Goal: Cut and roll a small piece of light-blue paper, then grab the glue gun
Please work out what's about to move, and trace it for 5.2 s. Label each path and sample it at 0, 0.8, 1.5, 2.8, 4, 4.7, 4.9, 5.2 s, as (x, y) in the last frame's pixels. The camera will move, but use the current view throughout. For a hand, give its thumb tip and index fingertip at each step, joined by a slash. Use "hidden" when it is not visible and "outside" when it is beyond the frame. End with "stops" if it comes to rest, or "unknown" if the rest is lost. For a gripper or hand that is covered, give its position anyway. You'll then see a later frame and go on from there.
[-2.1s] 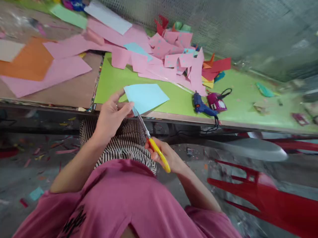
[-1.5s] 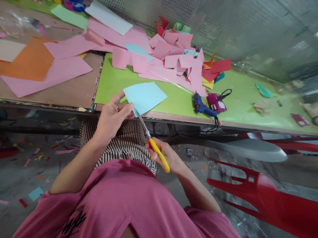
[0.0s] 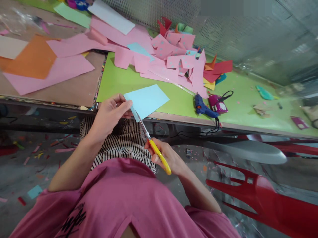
scissors with yellow and red handles: (150, 139) (151, 140) (151, 140) (150, 140) (149, 138) (148, 129) (151, 110) (164, 102)
light-blue paper sheet: (146, 100) (147, 100) (148, 102) (150, 107) (152, 108) (154, 104) (160, 93) (160, 93)
small light-blue paper strip: hidden hidden hidden hidden hidden (137, 116) (136, 108) (132, 95)
left hand: (134, 101)/(126, 105) (134, 103)/(126, 107) (136, 106)/(129, 111) (134, 106)/(128, 108) (136, 109)/(130, 112) (136, 103)/(130, 105) (134, 94)/(127, 94) (129, 83)/(120, 85)
right hand: (149, 157)/(147, 151) (149, 157)/(148, 153) (149, 156)/(149, 154) (153, 157)/(147, 153) (148, 156)/(149, 152) (141, 140)/(149, 141) (142, 117)/(156, 121) (162, 110)/(167, 108)

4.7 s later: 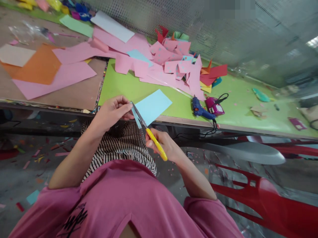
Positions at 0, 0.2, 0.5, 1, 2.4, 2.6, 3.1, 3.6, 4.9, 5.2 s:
scissors with yellow and red handles: (148, 130) (150, 112) (162, 105) (162, 106) (167, 104) (167, 104) (167, 104) (167, 104) (170, 106) (164, 112)
light-blue paper sheet: (152, 106) (154, 98) stops
small light-blue paper strip: (136, 118) (135, 110) (131, 99) (136, 102) (145, 118) (145, 119) (145, 120) (147, 115) (132, 101) (135, 102)
left hand: (135, 106)/(130, 108) (133, 97)/(127, 98) (129, 88)/(120, 89) (134, 96)/(128, 93) (149, 116)/(144, 119) (148, 119)/(144, 121) (148, 119)/(144, 121) (150, 122)/(147, 121) (134, 99)/(127, 104) (136, 100)/(129, 105)
right hand: (141, 141)/(148, 143) (141, 119)/(155, 123) (160, 112)/(165, 111) (166, 108)/(167, 101) (144, 113)/(148, 116) (144, 113)/(148, 116) (142, 115)/(146, 117) (147, 110)/(150, 114) (163, 122)/(167, 111) unknown

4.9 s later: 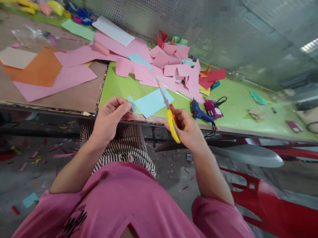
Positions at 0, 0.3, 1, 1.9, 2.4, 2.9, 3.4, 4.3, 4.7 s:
scissors with yellow and red handles: (169, 109) (163, 115) (148, 130) (148, 130) (166, 112) (170, 107) stops
small light-blue paper strip: (132, 104) (135, 105) (137, 108) (137, 108) (136, 110) (139, 114) (144, 122) (142, 121) (140, 124)
left hand: (134, 102)/(127, 107) (136, 104)/(129, 108) (139, 107)/(133, 111) (140, 109)/(135, 112) (137, 106)/(132, 111) (140, 109)/(133, 112) (147, 120)/(138, 123) (143, 120)/(140, 124) (142, 117)/(139, 122)

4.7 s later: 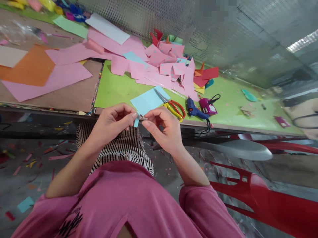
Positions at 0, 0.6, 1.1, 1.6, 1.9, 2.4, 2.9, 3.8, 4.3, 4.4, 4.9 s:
small light-blue paper strip: (137, 122) (143, 118) (147, 123) (137, 126) (137, 125) (138, 123) (139, 125) (138, 126) (139, 120) (139, 121) (140, 129)
left hand: (139, 115)/(136, 120) (141, 122)/(140, 123) (133, 117)/(134, 119) (138, 122)/(136, 125) (138, 125)/(135, 127) (136, 127)/(136, 128) (137, 131)/(137, 129) (137, 130)/(136, 129) (140, 125)/(137, 124) (139, 125)/(135, 126) (139, 132)/(136, 131)
right hand: (141, 122)/(144, 118) (142, 119)/(144, 115) (151, 123)/(150, 123) (138, 131)/(131, 135) (136, 130)/(134, 133) (137, 125)/(142, 127) (135, 127)/(141, 127) (136, 127)/(140, 128) (142, 120)/(142, 122) (142, 121)/(141, 120) (137, 131)/(136, 127)

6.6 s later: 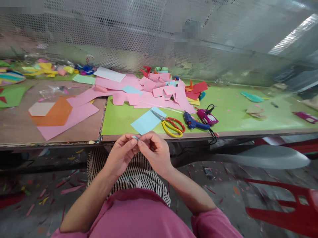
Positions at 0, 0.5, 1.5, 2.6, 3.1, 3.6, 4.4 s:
scissors with yellow and red handles: (165, 120) (165, 121) (164, 161) (161, 170) (159, 136) (150, 140) (152, 147)
small light-blue paper strip: (136, 138) (129, 137) (126, 138) (128, 152) (132, 141) (134, 140) (120, 135)
left hand: (137, 139)/(134, 138) (131, 137)/(127, 138) (127, 139)/(126, 135) (128, 151)/(127, 151) (133, 140)/(129, 140) (135, 139)/(132, 139) (122, 135)/(118, 139)
right hand: (136, 141)/(137, 144) (173, 126)/(170, 120) (160, 162)/(159, 171) (164, 182)/(166, 180) (137, 148)/(150, 139) (130, 144)/(144, 139) (142, 167)/(145, 154)

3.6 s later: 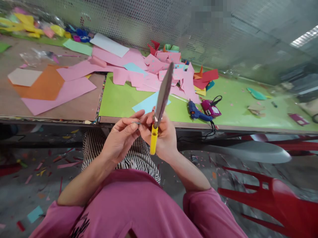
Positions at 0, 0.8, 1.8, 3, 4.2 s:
scissors with yellow and red handles: (156, 126) (156, 133) (151, 145) (164, 141) (169, 117)
small light-blue paper strip: (139, 124) (122, 117) (121, 116) (126, 123) (138, 125)
left hand: (140, 123)/(136, 123) (125, 117)/(119, 122) (122, 116)/(119, 124) (127, 122)/(123, 123) (139, 123)/(134, 124)
right hand: (133, 128)/(149, 124) (145, 153)/(148, 140) (155, 159)/(147, 154) (152, 157)/(157, 148) (140, 126)/(155, 126)

